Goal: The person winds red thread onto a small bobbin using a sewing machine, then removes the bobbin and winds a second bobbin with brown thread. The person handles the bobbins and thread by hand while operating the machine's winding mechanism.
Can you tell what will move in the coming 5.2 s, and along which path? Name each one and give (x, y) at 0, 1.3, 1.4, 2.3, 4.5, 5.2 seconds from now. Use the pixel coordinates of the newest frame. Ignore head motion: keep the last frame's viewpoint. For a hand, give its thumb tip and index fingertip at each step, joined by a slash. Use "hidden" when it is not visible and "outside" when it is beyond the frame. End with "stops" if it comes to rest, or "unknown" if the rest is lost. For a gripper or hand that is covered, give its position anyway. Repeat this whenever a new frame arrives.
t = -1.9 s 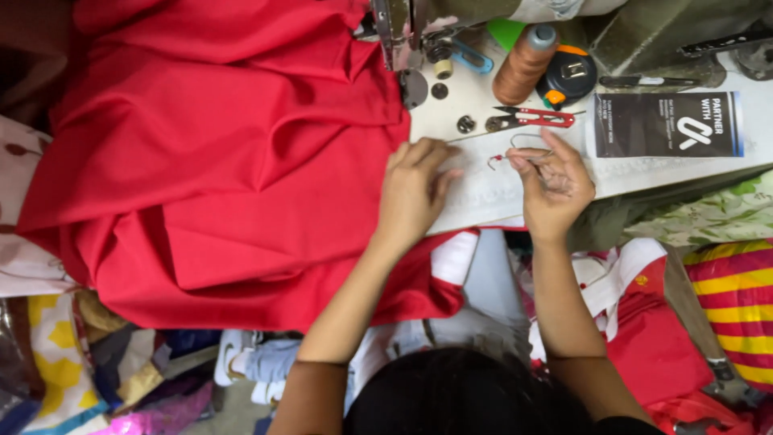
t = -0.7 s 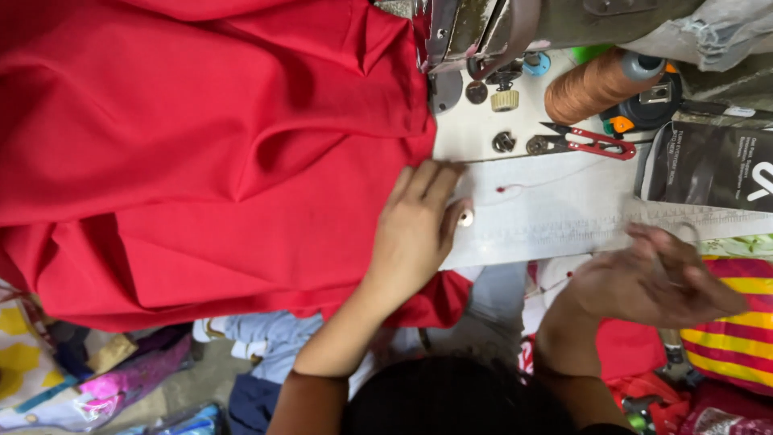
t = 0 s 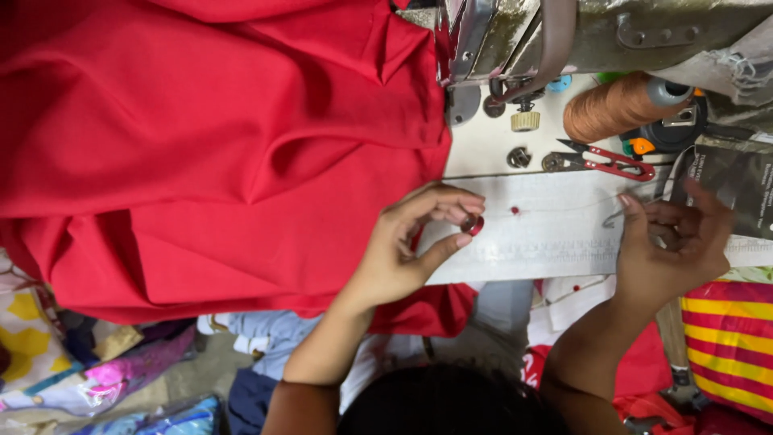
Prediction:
small metal bobbin with red thread: (472, 225) (492, 203) (489, 200) (495, 223) (322, 177) (465, 233)
S-shaped wire hook: (618, 215) (586, 202) stops
left hand: (472, 236)/(478, 206) (499, 212)/(484, 189) (498, 207)/(487, 185) (504, 237)/(496, 210) (308, 182)/(304, 132) (461, 245)/(439, 198)
right hand: (625, 188)/(688, 185) (495, 225)/(482, 229) (500, 225)/(487, 227) (523, 248)/(510, 248) (743, 236)/(750, 239) (503, 204)/(485, 211)

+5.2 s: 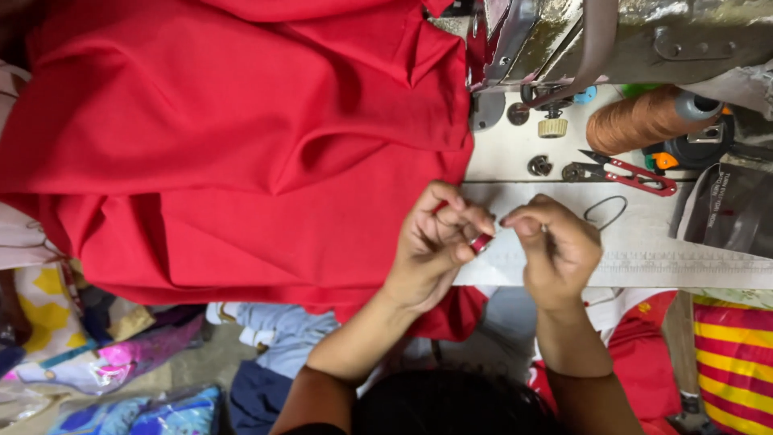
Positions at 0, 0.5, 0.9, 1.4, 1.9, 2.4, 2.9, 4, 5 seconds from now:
small metal bobbin with red thread: (481, 242) (495, 234) (511, 243) (502, 235) (511, 250) (515, 241) (471, 232) (256, 171) (465, 223)
left hand: (477, 253)/(457, 206) (502, 250)/(463, 181) (509, 258)/(480, 188) (503, 251)/(467, 172) (512, 267)/(482, 187) (520, 254)/(497, 206) (465, 241)/(435, 173) (249, 198)/(228, 165) (467, 237)/(442, 186)
right hand: (521, 216)/(502, 222) (496, 230)/(490, 239) (528, 242)/(532, 255) (524, 282)/(510, 281) (535, 233)/(528, 242) (535, 210)/(517, 225) (533, 246)/(521, 204) unknown

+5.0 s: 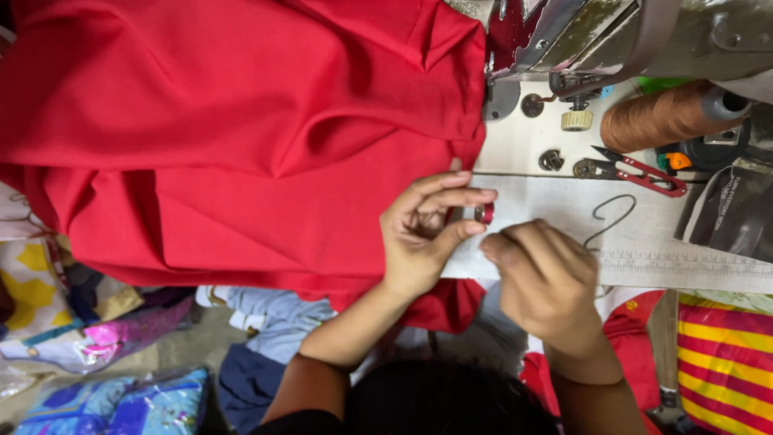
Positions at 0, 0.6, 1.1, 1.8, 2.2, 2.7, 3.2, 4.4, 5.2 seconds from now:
small metal bobbin with red thread: (484, 214) (503, 229) (502, 225) (513, 239) (509, 234) (508, 219) (513, 237) stops
left hand: (485, 229)/(461, 174) (500, 238)/(450, 148) (500, 235)/(438, 142) (508, 245)/(452, 156) (507, 242)/(446, 153) (506, 230)/(445, 140) (507, 246)/(446, 152) (510, 241)/(452, 151) (511, 247)/(441, 160)
right hand: (498, 239)/(486, 240) (528, 215)/(510, 213) (506, 246)/(498, 246) (542, 210)/(532, 215) (538, 216)/(521, 218) (513, 247)/(503, 248) (523, 252)/(519, 260) (548, 206)/(533, 216) (547, 218)/(535, 223)

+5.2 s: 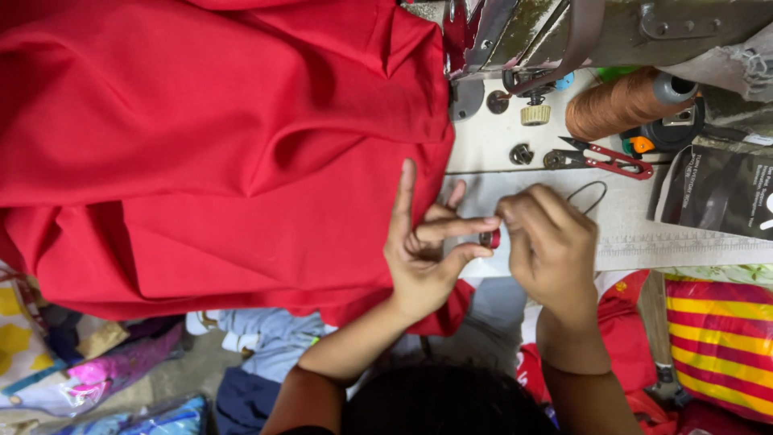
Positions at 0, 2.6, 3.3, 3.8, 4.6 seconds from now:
small metal bobbin with red thread: (489, 238) (381, 195) (421, 215) (419, 222) (467, 220)
left hand: (486, 247)/(410, 167) (368, 207)/(344, 149) (413, 227)/(399, 167) (410, 232)/(392, 171) (472, 230)/(414, 157)
right hand: (519, 214)/(508, 220) (727, 207)/(725, 209) (467, 219)/(468, 214) (594, 280)/(705, 188) (488, 242)/(482, 242)

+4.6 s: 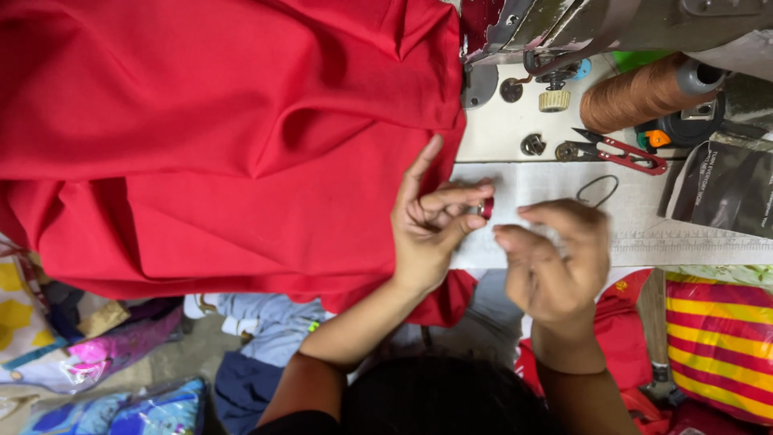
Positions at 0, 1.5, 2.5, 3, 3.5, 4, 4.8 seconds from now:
small metal bobbin with red thread: (482, 208) (497, 225) (520, 241) (528, 244) (514, 225) (516, 237) (519, 240)
left hand: (486, 219)/(429, 142) (491, 233)/(423, 152) (513, 247)/(462, 171) (526, 252)/(482, 164) (513, 232)/(459, 141) (513, 246)/(454, 145) (519, 247)/(440, 155)
right hand: (505, 230)/(497, 230) (524, 283)/(512, 278) (536, 214)/(532, 216) (568, 253)/(550, 255) (547, 256)/(527, 263) (531, 259)/(521, 257) (565, 235)/(553, 237)

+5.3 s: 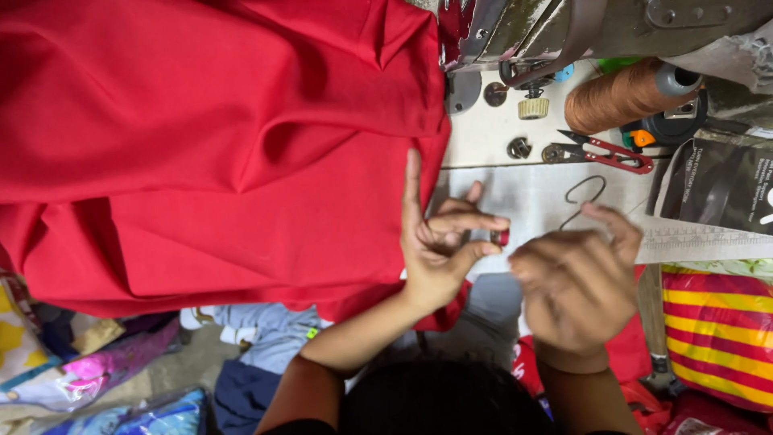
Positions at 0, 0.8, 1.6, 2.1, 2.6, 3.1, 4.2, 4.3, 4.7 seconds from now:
small metal bobbin with red thread: (499, 237) (487, 230) (508, 264) (501, 256) (502, 246) (502, 246) (494, 235) (501, 237) (494, 240)
left hand: (497, 247)/(412, 160) (483, 242)/(390, 153) (502, 269)/(418, 170) (489, 262)/(404, 168) (491, 252)/(406, 159) (488, 254)/(409, 160) (488, 245)/(393, 160) (494, 247)/(403, 159) (479, 243)/(399, 162)
right hand: (525, 269)/(512, 267) (484, 272)/(479, 274) (535, 216)/(523, 227) (532, 214)/(506, 218) (496, 241)/(496, 242) (493, 241)/(492, 232) (481, 263)/(477, 264) (506, 276)/(505, 274) (504, 215)/(487, 218)

